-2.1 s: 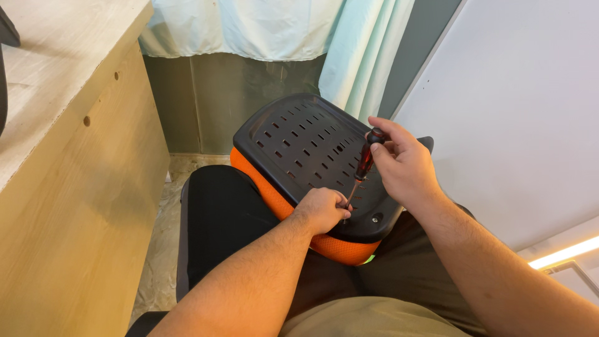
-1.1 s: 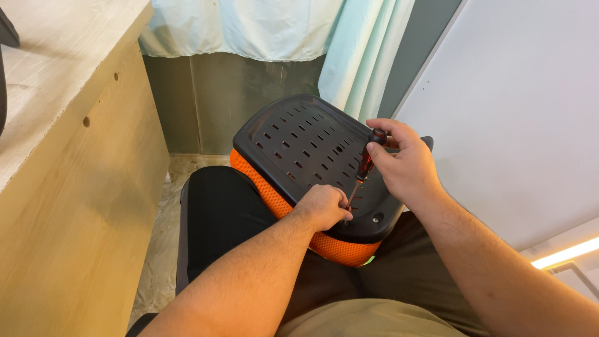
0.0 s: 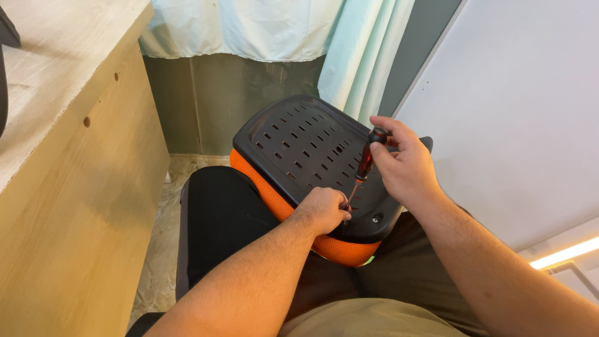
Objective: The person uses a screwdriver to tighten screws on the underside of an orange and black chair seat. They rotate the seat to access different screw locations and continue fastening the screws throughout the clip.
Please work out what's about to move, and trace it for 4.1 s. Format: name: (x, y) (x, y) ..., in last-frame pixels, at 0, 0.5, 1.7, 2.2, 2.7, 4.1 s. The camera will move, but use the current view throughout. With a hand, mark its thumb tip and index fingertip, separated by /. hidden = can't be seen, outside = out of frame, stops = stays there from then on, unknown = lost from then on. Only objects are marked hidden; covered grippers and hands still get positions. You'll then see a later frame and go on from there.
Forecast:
screwdriver with dark red handle: (365, 164) (362, 164) (384, 175) (390, 176) (395, 170) (385, 172)
dark metal screw: (344, 210) (345, 208) hidden (311, 197) stops
left hand: (352, 218)/(348, 213) (351, 218)/(345, 214) (330, 204)/(332, 197) (376, 222)/(358, 217) (352, 213)/(345, 210) (353, 204)/(347, 207)
right hand: (374, 145)/(372, 122) (370, 145)/(365, 128) (392, 160)/(399, 145) (403, 163)/(408, 153) (411, 148)/(417, 136) (397, 151)/(403, 137)

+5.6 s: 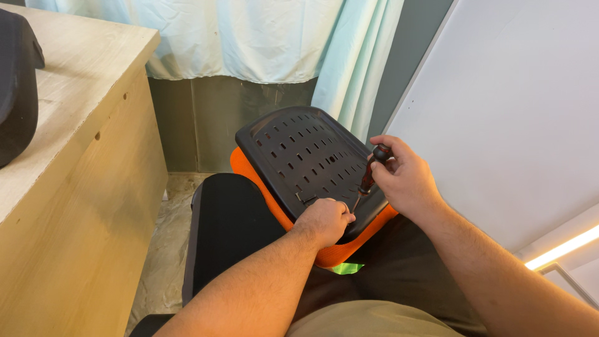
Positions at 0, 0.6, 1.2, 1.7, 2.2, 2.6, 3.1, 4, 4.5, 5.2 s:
screwdriver with dark red handle: (369, 177) (372, 175) (369, 177) (373, 169) (369, 170) (374, 170) (373, 172) (373, 171) (377, 169) (381, 170)
dark metal screw: (362, 211) (362, 211) (362, 211) (362, 211) (356, 214) (352, 215) (346, 218) (347, 220) hidden hidden
left hand: (355, 216)/(345, 219) (357, 219)/(341, 225) (359, 216)/(347, 219) (376, 192)/(366, 180) (373, 190)/(365, 178) (373, 189)/(370, 180) (371, 187)/(373, 181) (373, 184)/(376, 176) (375, 183)/(375, 177) (374, 187)/(371, 179)
right hand: (377, 163)/(374, 144) (384, 157)/(379, 139) (385, 151)/(374, 140) (385, 150)/(375, 139) (383, 148)/(374, 136) (399, 143)/(384, 136) (399, 140)/(385, 138) (398, 135)/(388, 136) (401, 135)/(389, 140) (407, 135)/(395, 138)

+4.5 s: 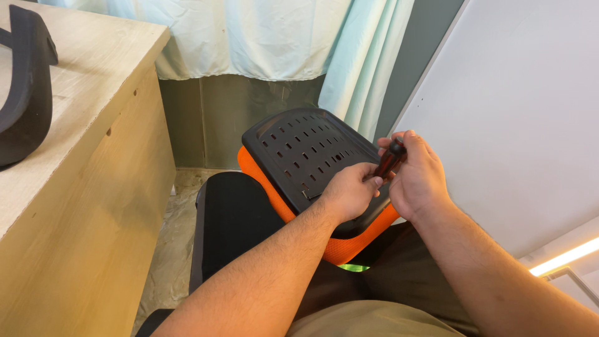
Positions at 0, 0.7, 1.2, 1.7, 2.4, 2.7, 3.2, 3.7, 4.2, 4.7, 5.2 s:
left hand: (383, 181)/(382, 175) (381, 185)/(378, 177) (380, 196)/(369, 183) (352, 216)/(350, 211) (354, 216)/(351, 212) (355, 217)/(353, 211) (355, 219)/(353, 213) stops
right hand: (411, 133)/(397, 137) (416, 133)/(403, 135) (399, 135)/(391, 133) (398, 136)/(389, 127) (405, 137)/(389, 127) (402, 138)/(391, 127) (401, 137)/(394, 129) (405, 140)/(394, 128) (407, 138)/(397, 126) (404, 137)/(395, 129) (403, 139)/(390, 129)

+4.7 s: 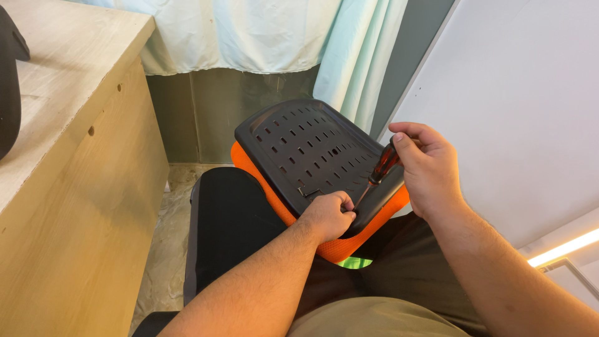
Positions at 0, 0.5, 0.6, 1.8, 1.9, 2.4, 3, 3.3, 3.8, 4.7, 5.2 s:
left hand: (352, 216)/(350, 211) (354, 216)/(347, 212) (353, 215)/(349, 212) (352, 216)/(350, 212) (352, 217)/(349, 212) (354, 216)/(351, 211) (353, 216)/(350, 211) (353, 214)/(352, 211) (351, 213)/(354, 208) (381, 171)/(381, 160) (387, 174)/(381, 164)

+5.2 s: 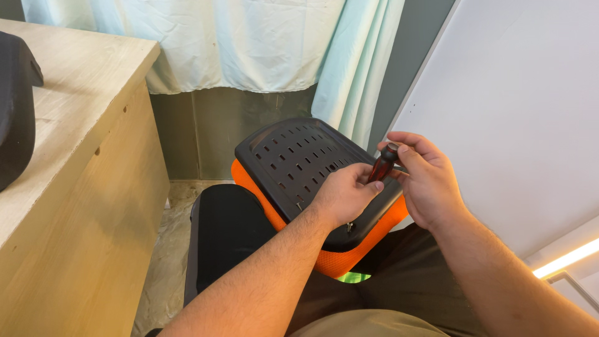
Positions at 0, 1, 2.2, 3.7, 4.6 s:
left hand: (383, 188)/(377, 178) (383, 191)/(377, 180) (381, 197)/(376, 185) (355, 225)/(352, 220) (354, 224)/(351, 219)

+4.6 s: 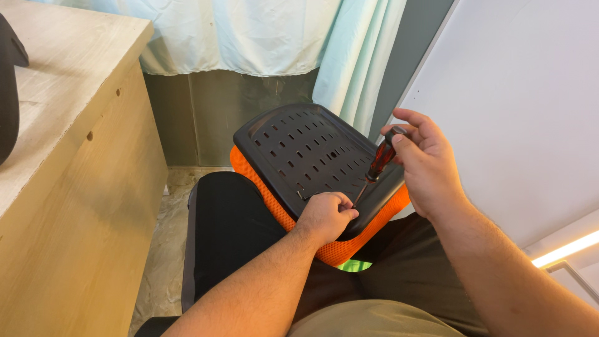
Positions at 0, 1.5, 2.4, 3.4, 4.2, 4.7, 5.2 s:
screwdriver with dark red handle: (379, 163) (382, 163) (373, 163) (375, 183) (367, 189) (366, 193) (367, 174)
dark metal screw: hidden hidden (353, 207) (321, 196) (339, 186) (353, 178) (350, 170)
left hand: (354, 214)/(351, 209) (355, 214)/(349, 211) (358, 214)/(352, 211) (306, 205)/(303, 201) (317, 199)/(308, 196) (345, 182)/(345, 176) (345, 171)/(346, 164)
right hand: (397, 134)/(390, 117) (403, 133)/(391, 120) (383, 148)/(382, 116) (386, 176)/(386, 157) (378, 186)/(378, 169) (369, 184)/(385, 184) (375, 168)/(384, 158)

